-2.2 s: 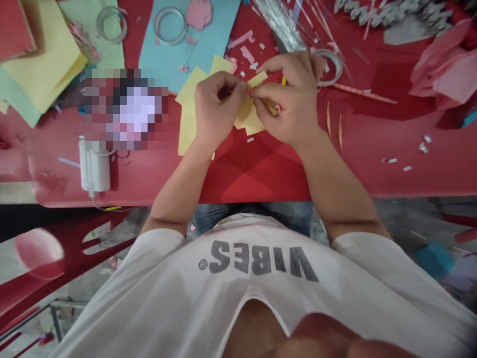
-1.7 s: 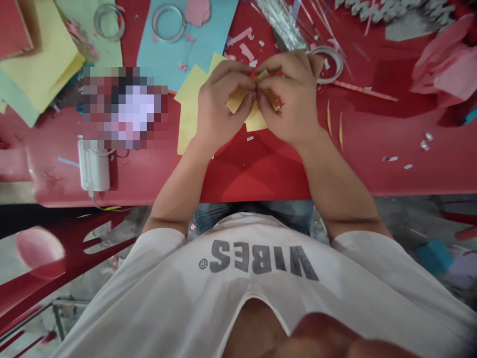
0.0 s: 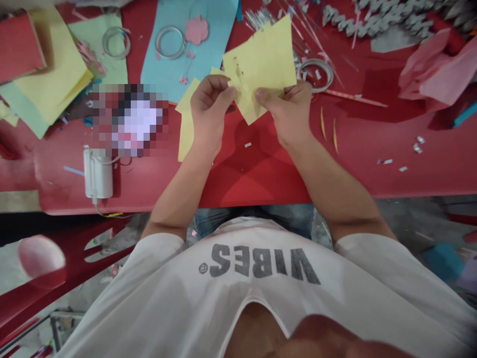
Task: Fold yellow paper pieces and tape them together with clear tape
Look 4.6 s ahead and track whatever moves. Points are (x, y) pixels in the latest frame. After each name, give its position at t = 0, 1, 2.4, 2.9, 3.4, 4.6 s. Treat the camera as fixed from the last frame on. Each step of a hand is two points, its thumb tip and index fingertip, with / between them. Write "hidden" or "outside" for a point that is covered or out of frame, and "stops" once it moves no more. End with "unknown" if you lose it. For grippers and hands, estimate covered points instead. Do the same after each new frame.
folded yellow paper piece: (261, 70) (256, 74) (251, 78) (247, 75) (254, 86) (253, 106)
left hand: (232, 84)/(232, 88) (256, 109)/(248, 77) (241, 88)/(240, 86) unknown
right hand: (255, 85)/(267, 86) (250, 100)/(253, 96) (272, 72)/(272, 87) (270, 78)/(276, 77) unknown

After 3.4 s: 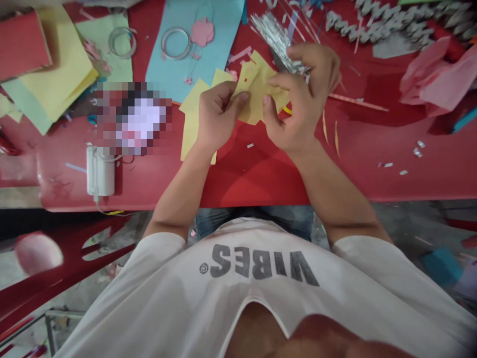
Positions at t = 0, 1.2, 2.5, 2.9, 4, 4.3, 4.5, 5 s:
folded yellow paper piece: (259, 87) (257, 107) (249, 105) (248, 115) (248, 119) stops
left hand: (252, 92)/(244, 106) (246, 95)/(237, 73) (256, 99)/(243, 96) (258, 105)/(246, 104) (260, 105)/(247, 118) (259, 112)/(246, 118) (261, 113)/(249, 118) (258, 113)/(252, 110)

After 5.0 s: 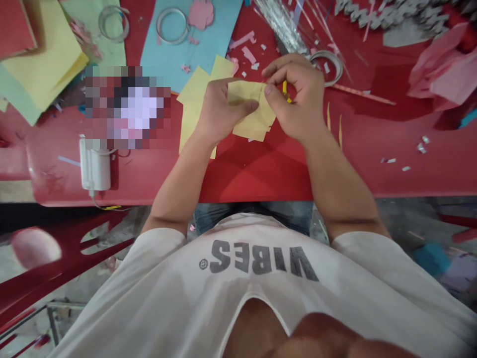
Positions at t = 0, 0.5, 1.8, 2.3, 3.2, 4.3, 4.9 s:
folded yellow paper piece: (252, 110) (252, 106) (250, 103) stops
left hand: (262, 104)/(255, 100) (266, 100)/(256, 91) (258, 98)/(248, 85) (256, 97)/(249, 87) (260, 91)/(249, 79) (259, 93)/(251, 75) (253, 91)/(250, 69)
right hand: (266, 87)/(269, 96) (264, 89)/(265, 84) (263, 102)/(268, 69) (263, 98)/(270, 74) (263, 101)/(269, 74) (265, 94)/(270, 77) (266, 105)/(267, 72)

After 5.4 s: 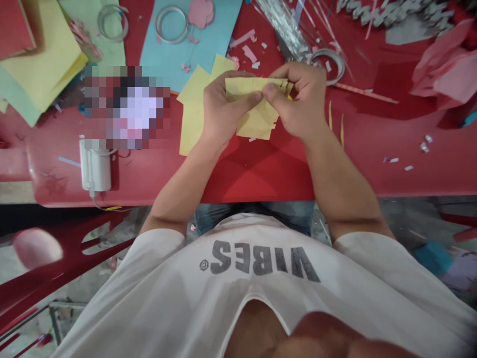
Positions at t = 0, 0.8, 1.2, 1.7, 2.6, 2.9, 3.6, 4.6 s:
folded yellow paper piece: (256, 106) (255, 116) (258, 113) (259, 112) (253, 106) (253, 112) (249, 126) (249, 126)
roll of clear tape: (327, 67) (327, 67) (327, 67) (327, 67) (327, 67) (327, 67) hidden (278, 59)
left hand: (259, 95)/(255, 80) (256, 96)/(250, 75) (256, 103)/(258, 99) (256, 102)/(261, 96) (265, 84)/(241, 80) (255, 99)/(247, 80) (235, 81)/(228, 66) (264, 105)/(255, 69)
right hand: (264, 90)/(267, 95) (259, 98)/(266, 105) (261, 94)/(269, 102) (262, 87)/(269, 96) (291, 78)/(288, 74) (282, 76)/(283, 64) unknown

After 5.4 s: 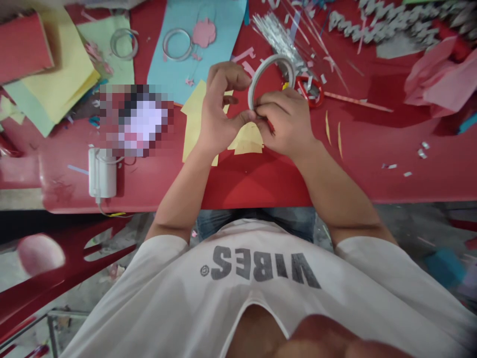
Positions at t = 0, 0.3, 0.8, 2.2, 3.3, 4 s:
roll of clear tape: (272, 86) (272, 85) (276, 84) (275, 90) (326, 75) (326, 75)
left hand: (259, 116)/(247, 88) (258, 114)/(247, 98) (255, 105)/(257, 89) (218, 75)/(228, 91) (253, 117)/(268, 92) (266, 124)/(275, 88)
right hand: (253, 119)/(251, 118) (254, 118)/(251, 117) (257, 114)/(256, 114) (258, 107)/(262, 115) (270, 100)/(286, 98) (281, 96)/(290, 106)

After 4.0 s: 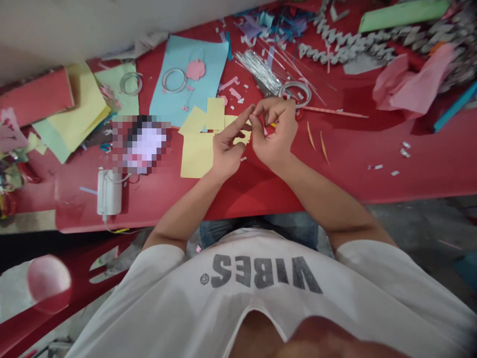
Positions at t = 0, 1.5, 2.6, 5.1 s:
left hand: (250, 139)/(253, 110) (256, 137)/(255, 112) (241, 137)/(231, 105) (239, 130)/(227, 101)
right hand: (258, 116)/(267, 123) (258, 119)/(263, 124) (240, 131)/(250, 121) (243, 122)/(247, 113)

